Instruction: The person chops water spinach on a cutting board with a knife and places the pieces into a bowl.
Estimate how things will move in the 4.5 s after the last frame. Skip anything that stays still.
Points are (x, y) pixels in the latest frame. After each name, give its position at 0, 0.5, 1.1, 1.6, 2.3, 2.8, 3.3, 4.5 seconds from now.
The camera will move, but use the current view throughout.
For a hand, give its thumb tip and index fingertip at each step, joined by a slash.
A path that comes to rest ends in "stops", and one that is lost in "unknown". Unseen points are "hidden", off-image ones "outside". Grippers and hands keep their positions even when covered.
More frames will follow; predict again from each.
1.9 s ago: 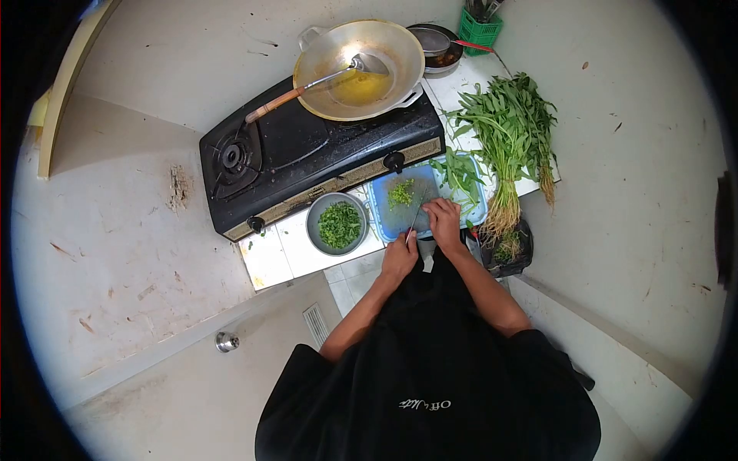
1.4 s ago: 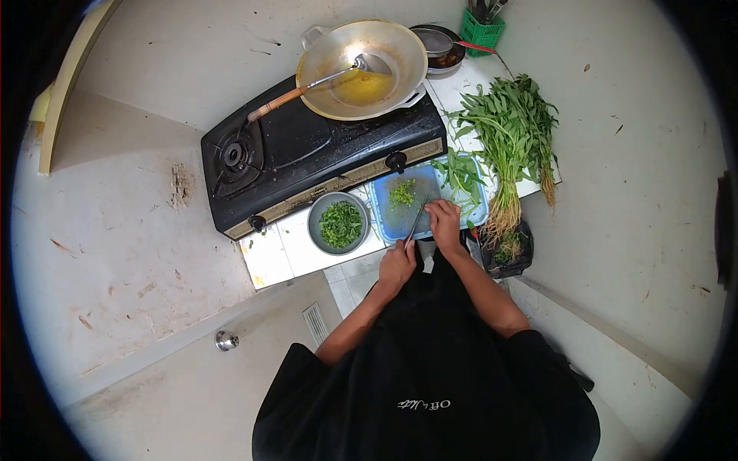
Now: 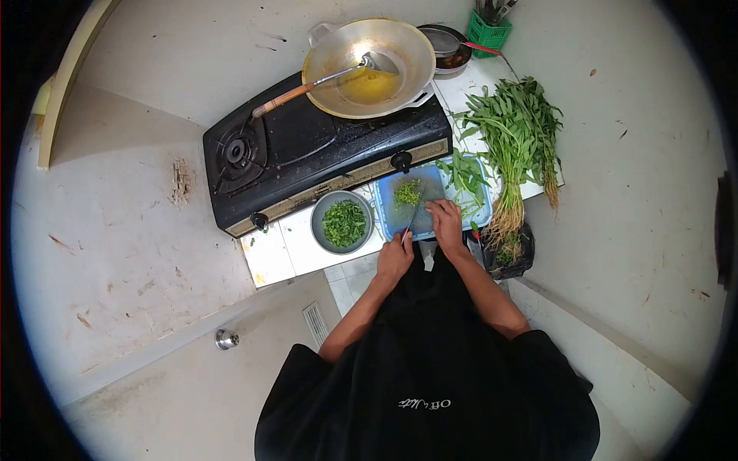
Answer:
right hand: (433, 209)/(427, 201) (436, 209)/(430, 202) (434, 204)/(433, 201) (437, 208)/(432, 202) (430, 213)/(430, 204) (429, 213)/(430, 204) (435, 215)/(434, 208) (474, 190)/(470, 183)

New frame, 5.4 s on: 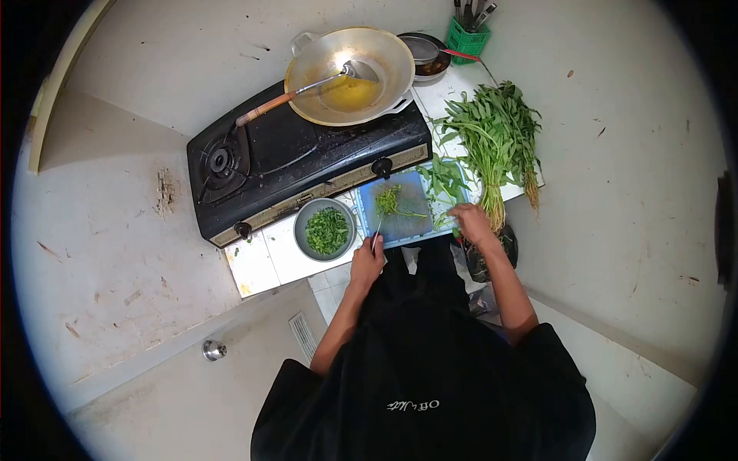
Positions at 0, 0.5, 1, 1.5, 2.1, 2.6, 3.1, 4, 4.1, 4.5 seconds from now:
thin water spinach stems: (409, 214) (409, 214) (409, 214) (409, 214) (402, 213) (401, 216) (398, 219) stops
right hand: (457, 216)/(448, 212) (458, 221)/(454, 219) (458, 216)/(452, 208) (442, 210)/(440, 188) (413, 217)/(407, 208) (414, 220)/(404, 211) (405, 222)/(400, 215) (400, 221)/(397, 217) stops

